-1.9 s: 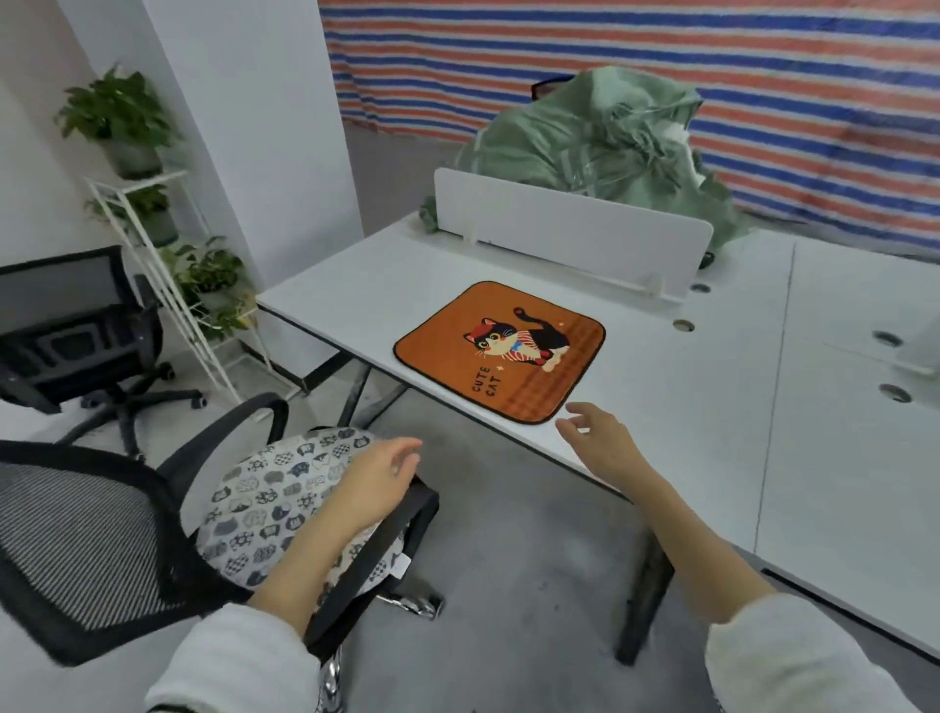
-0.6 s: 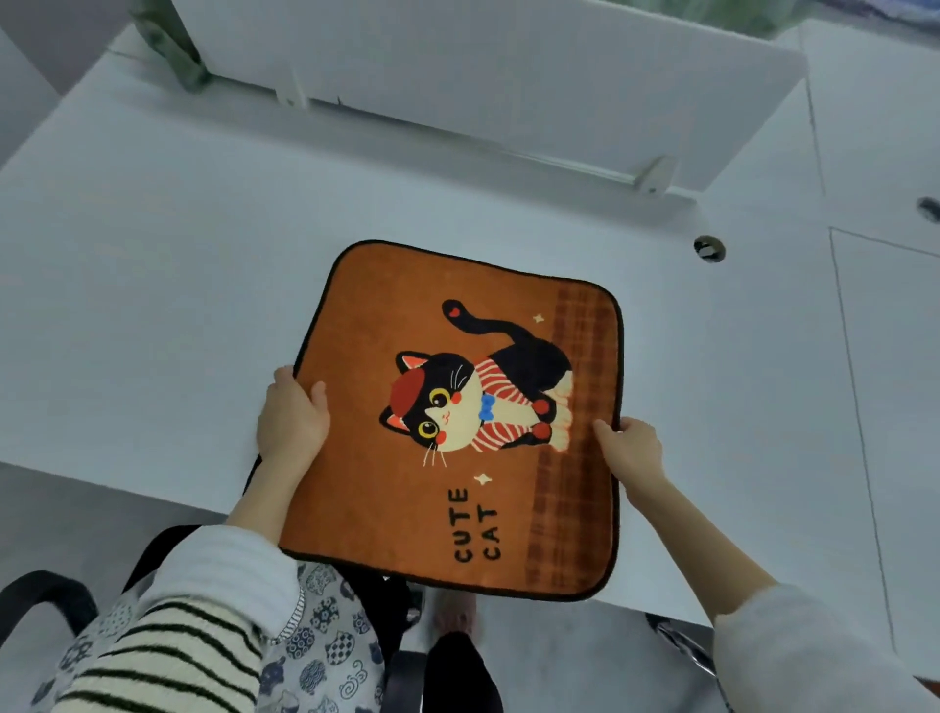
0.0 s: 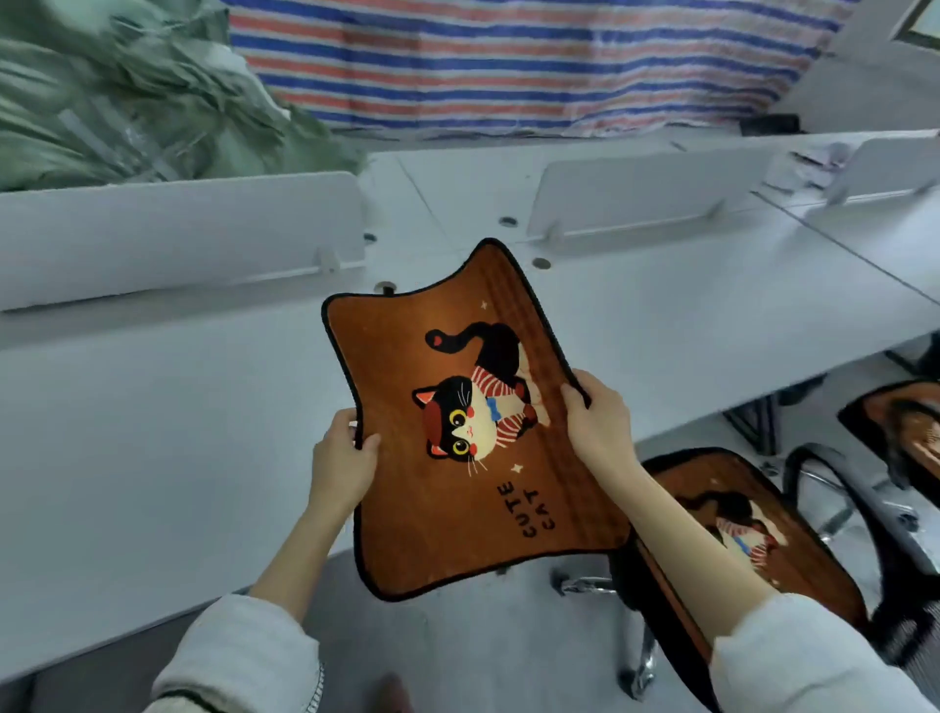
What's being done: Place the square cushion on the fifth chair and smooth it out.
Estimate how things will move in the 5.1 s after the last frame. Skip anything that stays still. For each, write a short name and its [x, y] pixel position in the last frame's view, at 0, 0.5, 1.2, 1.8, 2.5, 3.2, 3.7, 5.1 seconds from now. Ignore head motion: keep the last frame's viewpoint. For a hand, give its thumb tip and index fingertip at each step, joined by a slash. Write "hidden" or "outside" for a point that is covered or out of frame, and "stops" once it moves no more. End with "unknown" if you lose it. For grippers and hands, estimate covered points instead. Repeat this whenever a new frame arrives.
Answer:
orange square cat cushion: [470, 419] outside outside outside outside outside outside outside
left hand: [377, 426]/[367, 407] outside outside outside outside outside outside outside
right hand: [571, 380]/[549, 372] outside outside outside outside outside outside outside

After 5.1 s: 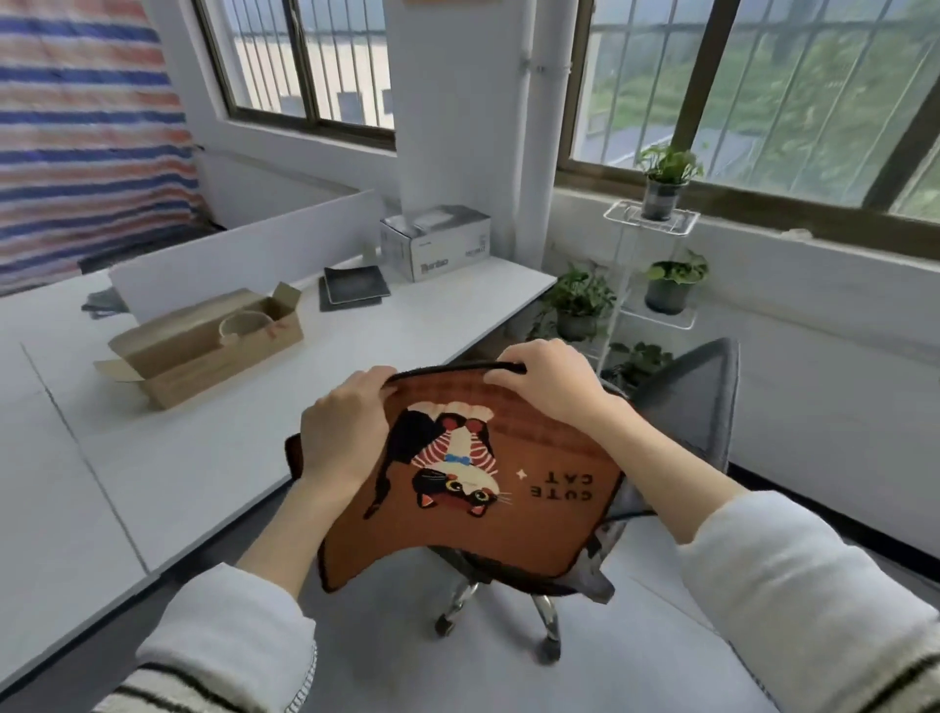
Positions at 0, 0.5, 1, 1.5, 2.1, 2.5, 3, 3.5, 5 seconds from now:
orange square cat cushion: [455, 470] [490, 351] [513, 424] [517, 464] [520, 458] [519, 462] [521, 467] stops
left hand: [388, 384]/[392, 378] [453, 303]/[462, 301] [506, 369]/[514, 371] [520, 428]/[522, 415] [531, 433]/[539, 420] [527, 435]/[534, 423] [499, 444]/[504, 431] [510, 471]/[516, 457] [459, 502]/[469, 487]
right hand: [486, 374]/[494, 375] [544, 277]/[536, 277] [574, 387]/[571, 389] [562, 446]/[580, 442] [545, 438]/[553, 427] [545, 440]/[552, 430] [560, 475]/[573, 465] [528, 479]/[543, 467] [537, 531]/[547, 515]

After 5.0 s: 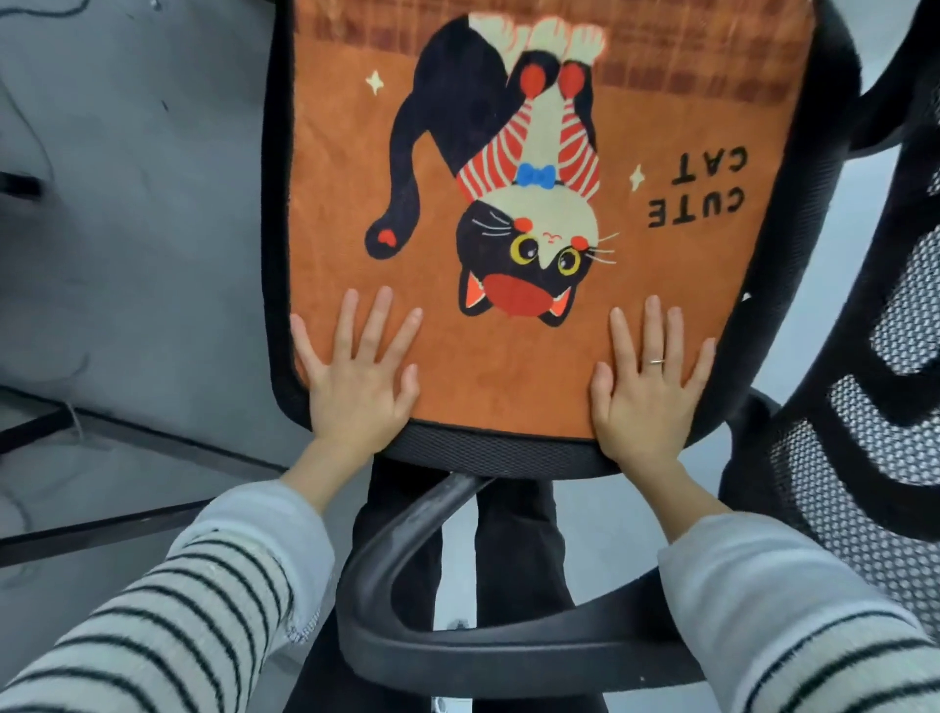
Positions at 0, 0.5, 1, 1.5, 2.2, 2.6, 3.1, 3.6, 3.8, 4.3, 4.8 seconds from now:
orange square cat cushion: [532, 198] [529, 186] [507, 193] [454, 156] [523, 129] [535, 166] [538, 169] [542, 185] [538, 179] [527, 185] [524, 214]
left hand: [408, 360]/[413, 306] [337, 313]/[314, 241] [298, 320]/[280, 288] [408, 420]/[393, 450] [281, 123]/[263, 58] [304, 243]/[290, 188] [286, 213]/[280, 151] [293, 225]/[285, 164] [294, 228]/[272, 157] [406, 385]/[331, 280] [358, 363]/[319, 289]
right hand: [606, 359]/[622, 307] [591, 392]/[603, 391] [554, 431]/[539, 427] [771, 178]/[747, 163] [716, 258]/[780, 217] [780, 204]/[845, 143] [722, 282]/[792, 234] [721, 293]/[791, 244] [731, 291]/[803, 233] [571, 393]/[664, 357] [581, 381]/[653, 352]

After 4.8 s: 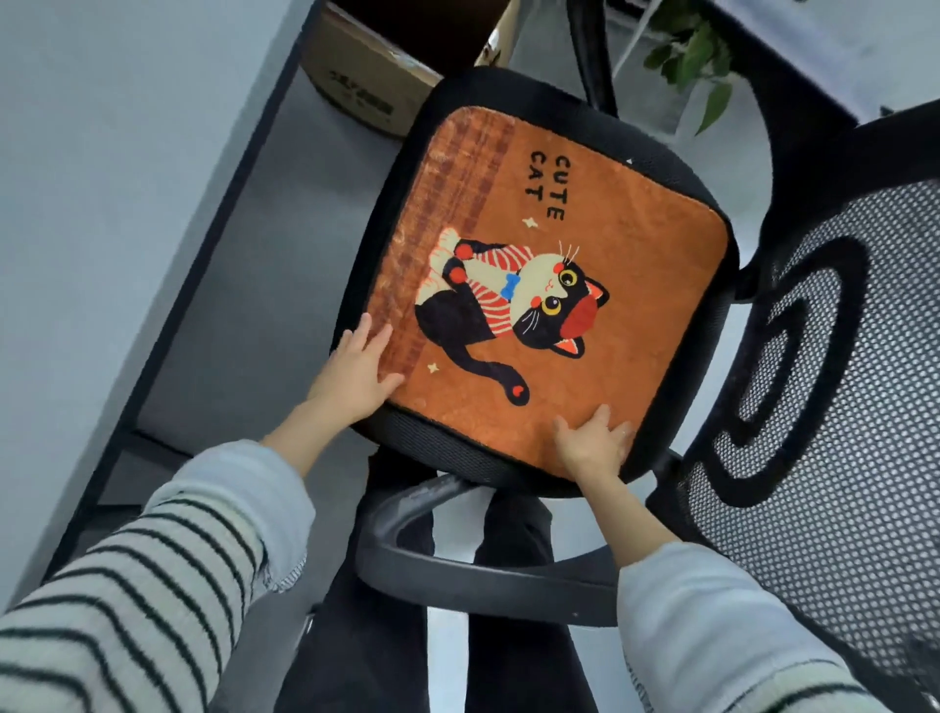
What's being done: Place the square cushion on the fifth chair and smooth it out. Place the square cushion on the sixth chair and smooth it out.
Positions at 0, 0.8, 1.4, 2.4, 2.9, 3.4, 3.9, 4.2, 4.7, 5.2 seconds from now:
orange square cat cushion: [540, 291] [495, 674] hidden hidden hidden hidden hidden hidden hidden hidden
left hand: [402, 375]/[383, 321] outside outside outside outside outside outside outside outside outside
right hand: [556, 414]/[608, 403] outside outside outside outside outside outside outside outside outside

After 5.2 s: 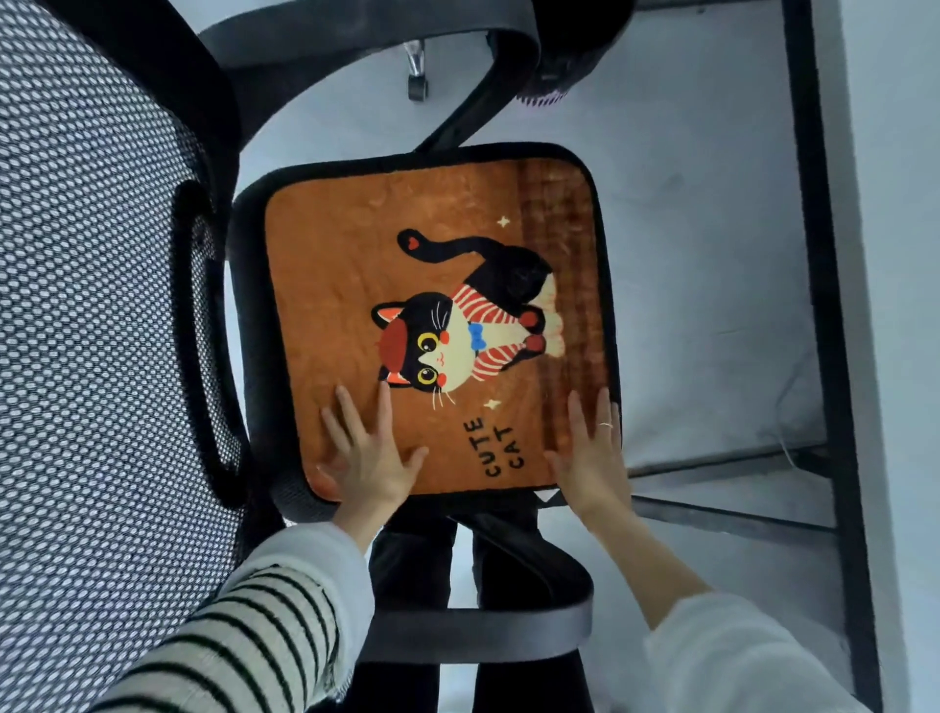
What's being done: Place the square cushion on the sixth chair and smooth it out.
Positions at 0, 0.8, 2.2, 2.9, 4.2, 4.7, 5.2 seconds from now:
orange square cat cushion: [445, 329] [465, 285] [465, 285] [465, 285] hidden hidden hidden
left hand: [426, 444]/[380, 379] [417, 465]/[409, 406] unknown
right hand: [553, 445]/[577, 387] [527, 470]/[541, 403] unknown

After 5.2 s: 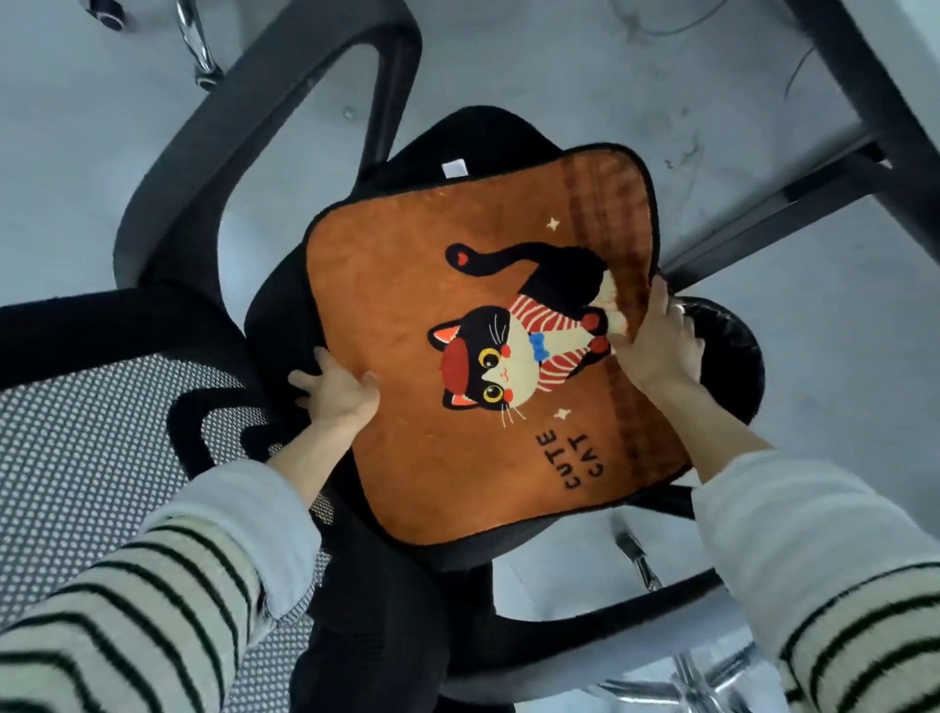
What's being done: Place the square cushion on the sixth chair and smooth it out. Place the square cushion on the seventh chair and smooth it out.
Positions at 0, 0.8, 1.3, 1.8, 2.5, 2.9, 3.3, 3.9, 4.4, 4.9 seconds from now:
orange square cat cushion: [496, 350] [478, 348] [467, 354] [465, 351] [464, 348] [472, 355] [472, 355] [472, 355] [472, 355] hidden
left hand: [368, 374]/[317, 350] [316, 381]/[293, 354] [339, 416]/[284, 361] [352, 441]/[301, 391] [429, 511]/[370, 410] [360, 442]/[351, 380] unknown
right hand: [612, 330]/[661, 278] [646, 279]/[633, 254] [650, 335]/[657, 314] [679, 355]/[667, 336] [553, 448]/[618, 375] [545, 431]/[577, 384] unknown

